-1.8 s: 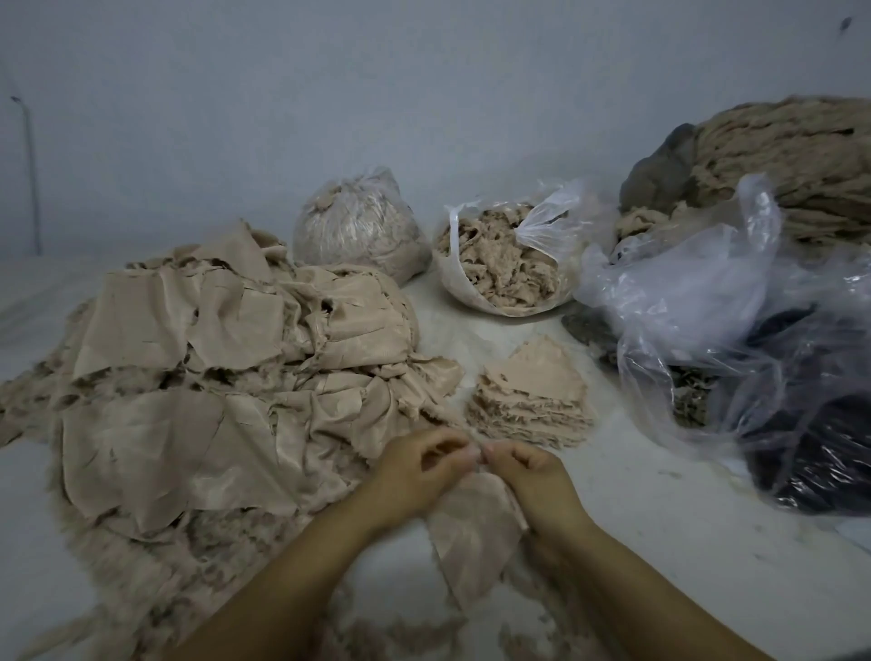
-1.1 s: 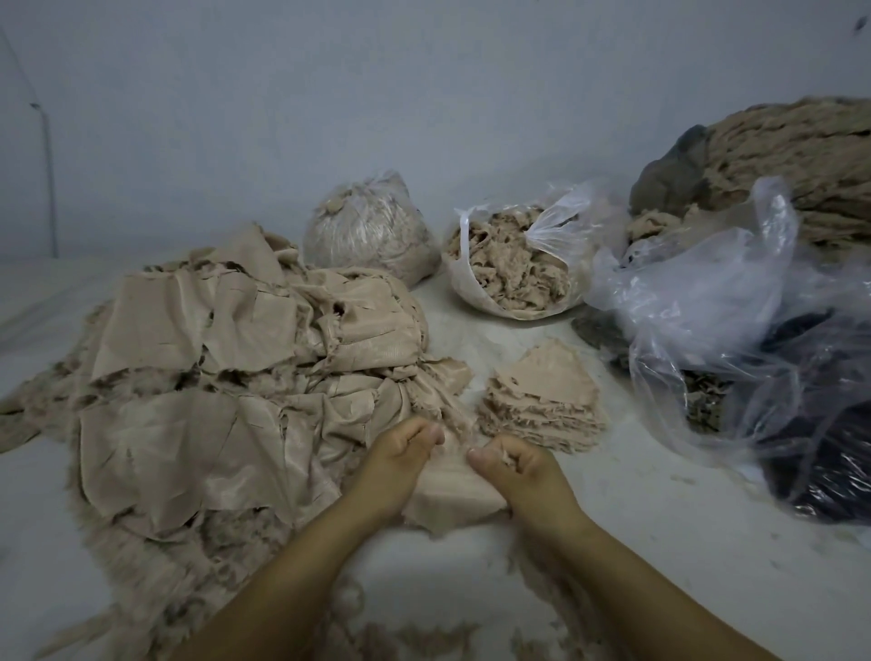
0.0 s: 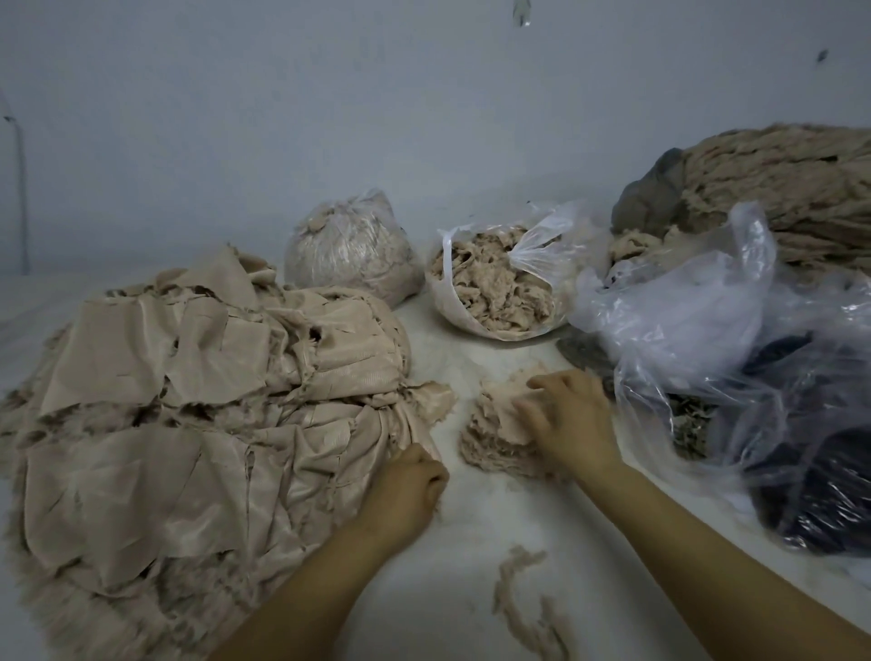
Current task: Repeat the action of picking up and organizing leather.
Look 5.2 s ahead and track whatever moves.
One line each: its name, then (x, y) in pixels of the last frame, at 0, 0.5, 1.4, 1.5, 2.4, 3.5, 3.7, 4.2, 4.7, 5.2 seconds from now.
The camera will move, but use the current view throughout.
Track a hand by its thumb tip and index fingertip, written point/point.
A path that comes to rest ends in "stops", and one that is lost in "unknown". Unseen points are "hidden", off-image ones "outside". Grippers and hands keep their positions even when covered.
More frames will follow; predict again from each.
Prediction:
small beige leather piece: (514, 406) (533, 406) stops
small beige leather piece: hidden (427, 531) (431, 492) (438, 500) (457, 496) (416, 523) (421, 536) (429, 548) (418, 525) (410, 517)
left hand: (436, 469)/(444, 471) (430, 514)/(441, 512) (407, 441)/(426, 437) (439, 450)/(455, 429) (451, 478)/(451, 473) (392, 447)/(415, 464) (407, 448)/(436, 475) (451, 490)/(458, 493) (413, 468)/(423, 484) (396, 450)/(412, 473)
right hand: (518, 401)/(531, 384) (420, 470)/(430, 500) (463, 477)/(458, 488) (446, 489)/(449, 508) (474, 455)/(462, 460) (410, 493)/(411, 490) (415, 489)/(424, 497) (439, 464)/(441, 483) (431, 468)/(438, 488) (426, 479)/(432, 493)

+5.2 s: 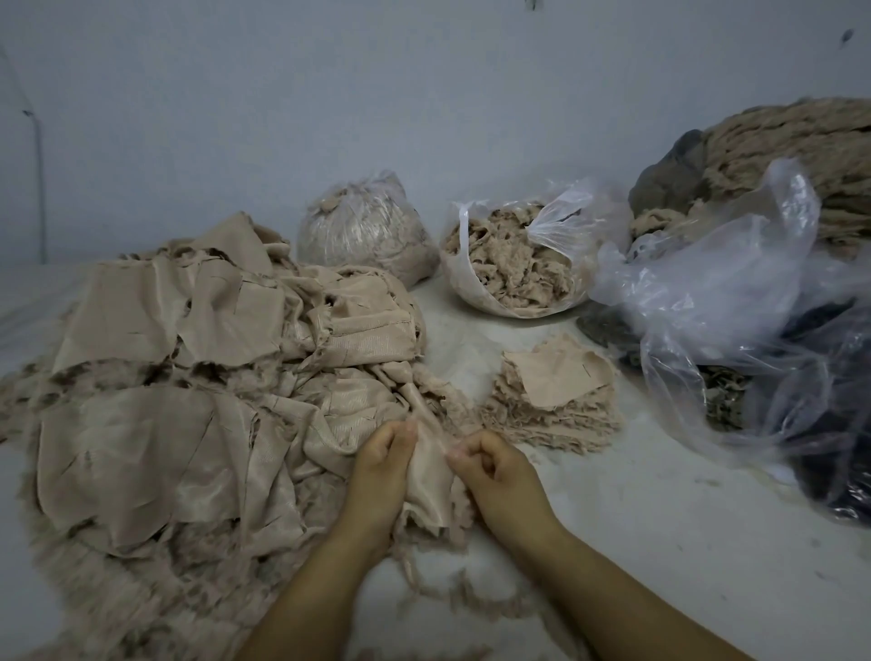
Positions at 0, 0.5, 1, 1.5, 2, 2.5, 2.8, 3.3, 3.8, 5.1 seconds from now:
small beige leather piece: (430, 484) (433, 480) (432, 474) (415, 461) (415, 466) (459, 462) (467, 455) (475, 432) (490, 427) (557, 370)
left hand: (415, 415)/(431, 440) (438, 454)/(447, 460) (426, 438)/(436, 447) (405, 429)/(415, 432) (397, 411)/(412, 421) (440, 430)/(451, 438) (441, 438)/(444, 449) (461, 445)/(480, 463) (434, 438)/(436, 471) (451, 448)/(440, 430)
right hand: (446, 444)/(453, 460) (489, 425)/(495, 449) (481, 431)/(477, 455) (482, 436)/(473, 455) (435, 473)/(447, 432) (478, 424)/(481, 442) (484, 420)/(475, 426) (483, 411)/(459, 414) (532, 389)/(515, 387) (492, 407)/(480, 410)

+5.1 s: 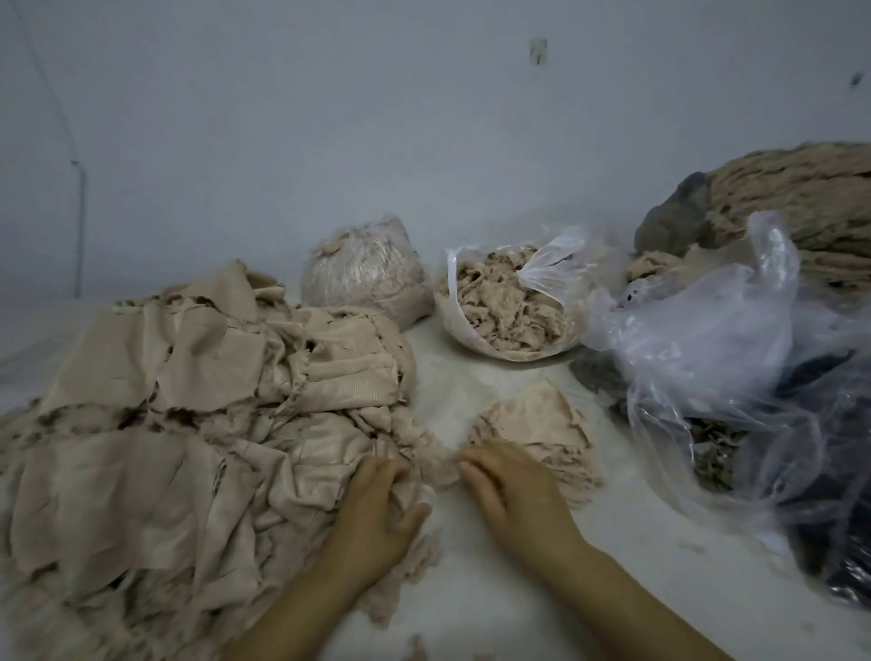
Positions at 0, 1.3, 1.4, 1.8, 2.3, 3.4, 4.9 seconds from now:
small beige leather piece: hidden (382, 577) (395, 577) (396, 583) (395, 575) (415, 584) (525, 433)
left hand: (424, 498)/(414, 478) (395, 605)/(399, 504) (393, 615)/(393, 512) (398, 630)/(397, 516) (389, 514)/(410, 486) (424, 497)/(415, 472) (370, 505)/(367, 518)
right hand: (459, 460)/(450, 461) (384, 565)/(401, 554) (432, 565)/(455, 563) (473, 594)/(451, 623) (417, 533)/(433, 541) (430, 532)/(431, 559) (556, 383)/(560, 396)

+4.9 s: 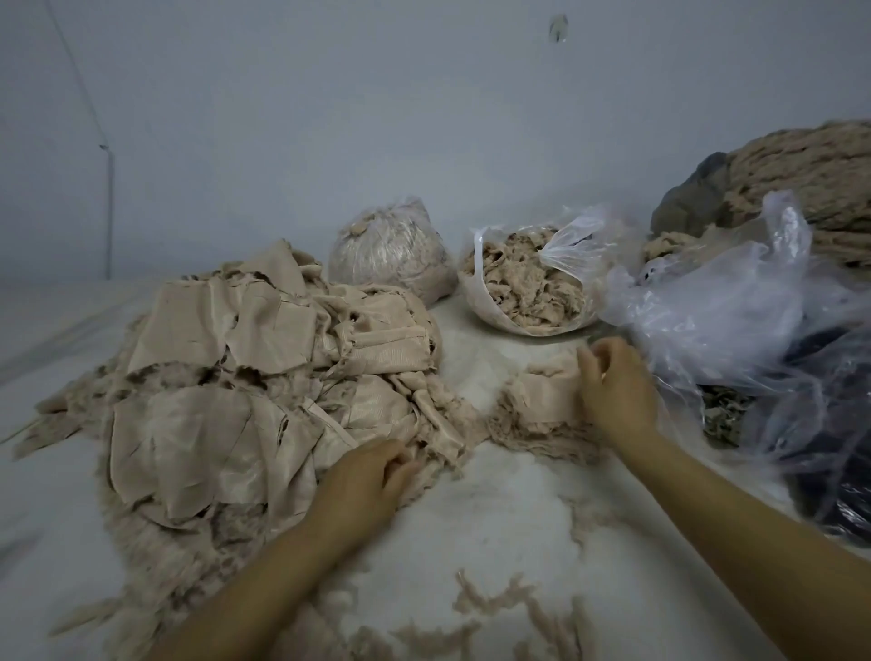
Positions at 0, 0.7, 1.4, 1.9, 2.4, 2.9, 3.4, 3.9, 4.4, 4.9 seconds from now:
small beige leather piece: hidden hidden hidden (406, 627) outside (495, 576) (515, 536) (514, 533) (517, 545) (571, 544)
large pre-cut beige leather sheet: (248, 386) (247, 409) (242, 414) stops
left hand: (413, 455)/(411, 467) (454, 527)/(465, 544) (409, 491)/(393, 508) (438, 503)/(451, 483) (396, 506)/(395, 483) (369, 445)/(375, 444) (471, 501)/(474, 465) (483, 503)/(450, 451) (458, 475)/(461, 435) (417, 492)/(426, 487)
right hand: (579, 352)/(582, 364) (425, 476)/(427, 492) (457, 457)/(450, 497) (462, 502)/(477, 534) (522, 527)/(526, 559) (519, 446)/(527, 472) (523, 555)/(523, 554) (546, 564)/(553, 557) (523, 510)/(527, 509) (422, 494)/(458, 504)

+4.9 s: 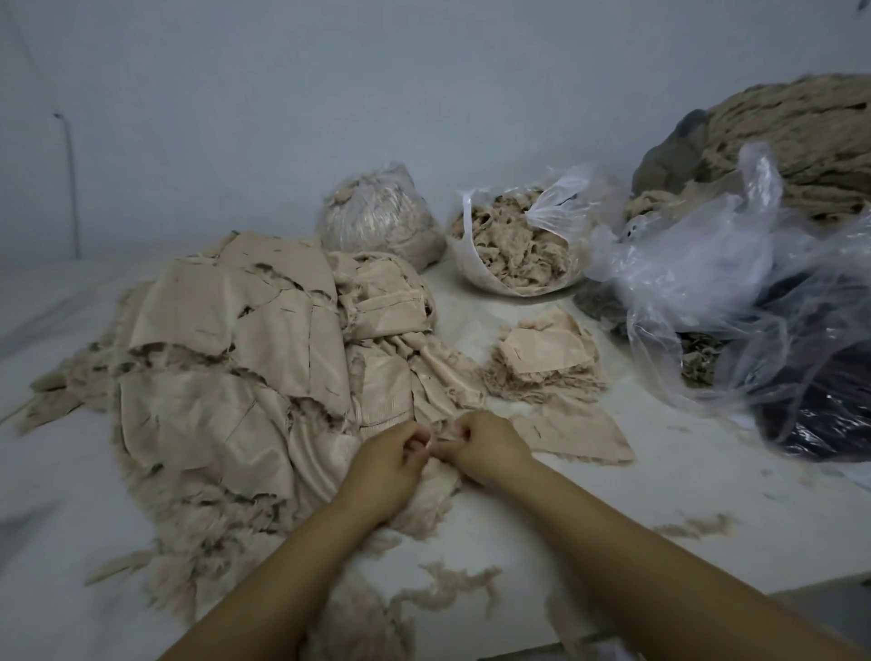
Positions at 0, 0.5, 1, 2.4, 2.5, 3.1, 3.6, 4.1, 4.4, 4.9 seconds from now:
small beige leather piece: (429, 491) (411, 484) (446, 474) (461, 420) (464, 424) (489, 398) (542, 415) (544, 422) (554, 420) (504, 416)
left hand: (421, 440)/(429, 436) (372, 403)/(395, 389) (461, 412)/(471, 410) (446, 389)/(462, 399) (429, 382)/(439, 392) (483, 359)/(479, 366) (497, 373)/(526, 404) (438, 373)/(464, 409) (430, 392)/(450, 418) (466, 396)/(468, 405)
right hand: (426, 441)/(461, 448) (438, 447)/(443, 438) (466, 427)/(468, 417) (493, 376)/(485, 383) (502, 386)/(497, 391) (550, 378)/(542, 397) (544, 367)/(536, 378) (560, 373)/(552, 373) (584, 372)/(571, 373) (515, 403)/(525, 416)

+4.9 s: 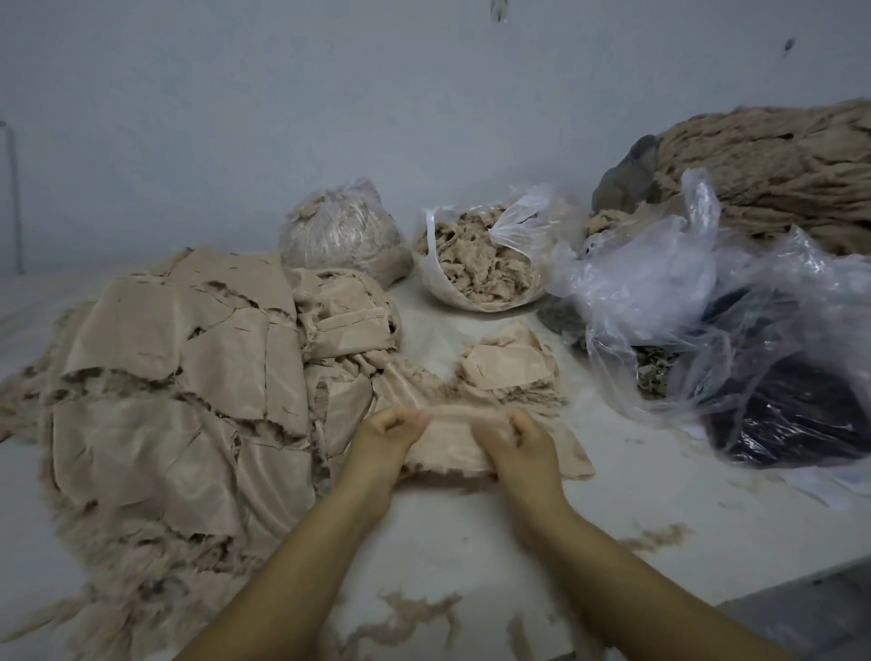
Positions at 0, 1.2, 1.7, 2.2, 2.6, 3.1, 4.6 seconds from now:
small beige leather piece: (450, 442) (495, 447) (516, 458) (516, 458) (516, 458) (516, 458) hidden
small beige leather piece: hidden hidden (379, 480) (458, 478) (431, 477) (475, 450) (500, 440)
left hand: (428, 415)/(430, 424) (401, 477)/(394, 480) (369, 433)/(390, 411) (384, 421)/(398, 416) (432, 433)/(432, 441) (374, 393)/(379, 433) (381, 441)/(369, 422)
right hand: (476, 421)/(486, 434) (499, 462)/(502, 467) (386, 449)/(402, 443) (448, 444)/(461, 462) (457, 423)/(443, 462) (485, 409)/(479, 439) (515, 406)/(520, 404)

